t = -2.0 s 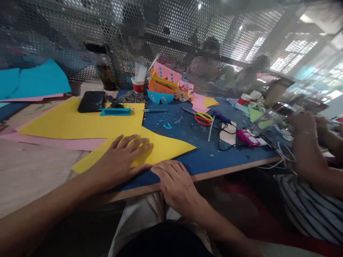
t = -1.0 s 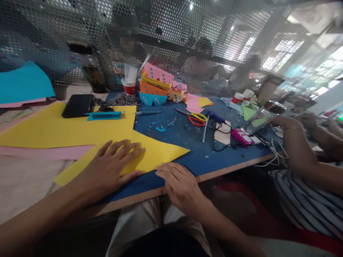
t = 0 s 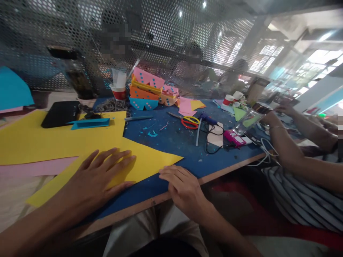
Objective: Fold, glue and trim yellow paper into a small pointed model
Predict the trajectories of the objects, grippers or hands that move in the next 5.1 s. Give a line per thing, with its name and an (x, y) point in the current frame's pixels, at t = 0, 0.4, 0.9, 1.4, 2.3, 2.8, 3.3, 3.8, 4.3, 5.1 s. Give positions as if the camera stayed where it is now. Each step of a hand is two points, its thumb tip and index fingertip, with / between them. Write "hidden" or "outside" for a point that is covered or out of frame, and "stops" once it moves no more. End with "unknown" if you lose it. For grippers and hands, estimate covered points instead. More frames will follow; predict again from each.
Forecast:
folded yellow paper sheet: (126, 155) (127, 154) (127, 153) (126, 155) (125, 166) (121, 168) (118, 168) (116, 163) (114, 164) (113, 168)
left hand: (129, 181)/(135, 157) (128, 181)/(135, 157) (126, 182)/(135, 158) (128, 182)/(135, 158) (114, 196)/(126, 156) (91, 203)/(101, 158) (82, 208)/(93, 157) (121, 210)/(133, 175) (125, 207)/(136, 178) (122, 214)/(135, 182)
right hand: (171, 182)/(156, 179) (175, 178)/(162, 176) (187, 170)/(174, 168) (191, 165)/(181, 165) (191, 165)/(183, 166) (191, 165)/(183, 167) (191, 165)/(182, 167) (192, 164)/(182, 165) (191, 165)/(184, 162) (146, 200)/(138, 183)

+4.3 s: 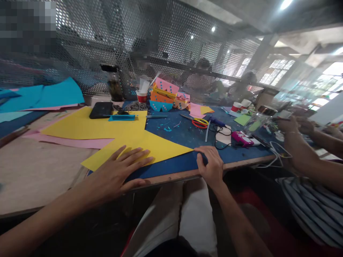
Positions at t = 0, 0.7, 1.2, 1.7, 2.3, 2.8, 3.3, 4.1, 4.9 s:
folded yellow paper sheet: (139, 145) (140, 147) (141, 145) (145, 143) (142, 149) (143, 150) (142, 150) (141, 157) (148, 172)
left hand: (144, 182)/(154, 160) (143, 185)/(154, 162) (140, 189)/(152, 163) unknown
right hand: (201, 153)/(194, 151) (163, 175)/(157, 160) (161, 175)/(162, 160) (190, 158)/(187, 154) (193, 155)/(190, 153) (193, 155)/(190, 153) (193, 156)/(190, 153) (147, 204)/(146, 183) (173, 185)/(163, 183)

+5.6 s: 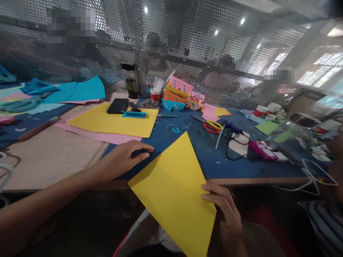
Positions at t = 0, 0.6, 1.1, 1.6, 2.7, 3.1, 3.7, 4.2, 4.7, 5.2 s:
folded yellow paper sheet: (176, 190) (171, 179) (168, 157) (171, 159) (167, 163) (170, 162) (169, 163) (168, 161) (166, 163) (166, 165)
left hand: (149, 153)/(153, 150) (159, 150)/(159, 141) (155, 142)/(154, 135) (154, 145)/(154, 140) (149, 148)/(149, 147) (144, 148)/(147, 148) (144, 170)/(149, 160) (138, 173)/(148, 162) (141, 176)/(148, 161) (136, 175)/(146, 163)
right hand: (205, 202)/(204, 200) (200, 199)/(198, 194) (188, 142)/(189, 135) (183, 137)/(184, 137) (199, 151)/(193, 145) (202, 166)/(196, 165) (205, 172)/(196, 167) (208, 171)/(199, 170) stops

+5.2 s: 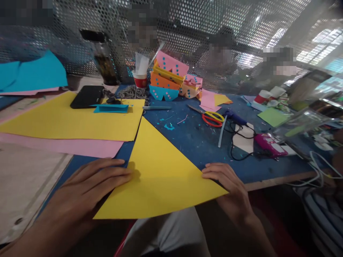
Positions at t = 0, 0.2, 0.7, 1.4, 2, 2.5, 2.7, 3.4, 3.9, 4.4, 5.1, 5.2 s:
folded yellow paper sheet: (159, 177) (159, 178) (160, 177) (157, 173) (158, 163) (159, 159) (160, 157) stops
left hand: (118, 197)/(131, 177) (117, 198)/(130, 178) (111, 189)/(131, 178) (109, 198)/(129, 179) unknown
right hand: (210, 178)/(203, 179) (210, 179)/(203, 178) (209, 181)/(204, 179) (210, 177)/(204, 178) (204, 172)/(204, 175) (204, 170)/(206, 174) stops

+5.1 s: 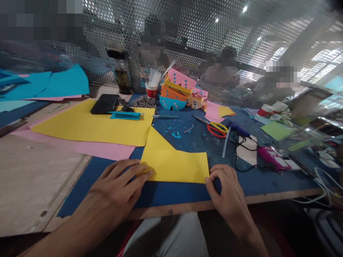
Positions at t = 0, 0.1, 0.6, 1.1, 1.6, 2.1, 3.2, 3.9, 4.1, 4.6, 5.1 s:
left hand: (139, 180)/(154, 173) (143, 183)/(154, 174) (144, 192)/(155, 176) (154, 206)/(157, 177) (156, 218)/(159, 177) (158, 220)/(160, 183) (161, 217)/(162, 181) (155, 212)/(162, 182) (155, 210)/(163, 182) (155, 218)/(161, 182) (145, 208)/(155, 180)
right hand: (210, 177)/(212, 183) (210, 177)/(211, 183) (210, 177)/(211, 183) (210, 177)/(211, 183) (211, 177)/(212, 183) (212, 178)/(211, 177) (156, 205)/(165, 181) (186, 194)/(180, 183) (195, 191)/(189, 184) (213, 188)/(203, 186) (214, 187)/(204, 186)

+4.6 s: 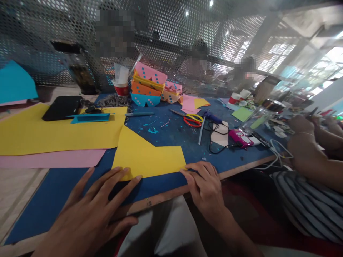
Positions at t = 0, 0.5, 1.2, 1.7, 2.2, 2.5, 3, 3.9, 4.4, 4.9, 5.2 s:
left hand: (138, 215)/(140, 179) (124, 209)/(132, 179) (105, 211)/(112, 184) (109, 188)/(109, 185) (140, 175)/(141, 177) (139, 177)/(141, 175) (139, 176)/(141, 176) (153, 167)/(154, 157) stops
right hand: (189, 173)/(181, 174) (191, 172)/(181, 173) (191, 173)/(182, 173) (189, 172)/(182, 173) (190, 169)/(186, 173) (191, 169)/(186, 174) (195, 165)/(191, 172) (163, 171)/(158, 169) (170, 171)/(162, 165) (182, 169)/(174, 162) (189, 168)/(181, 160)

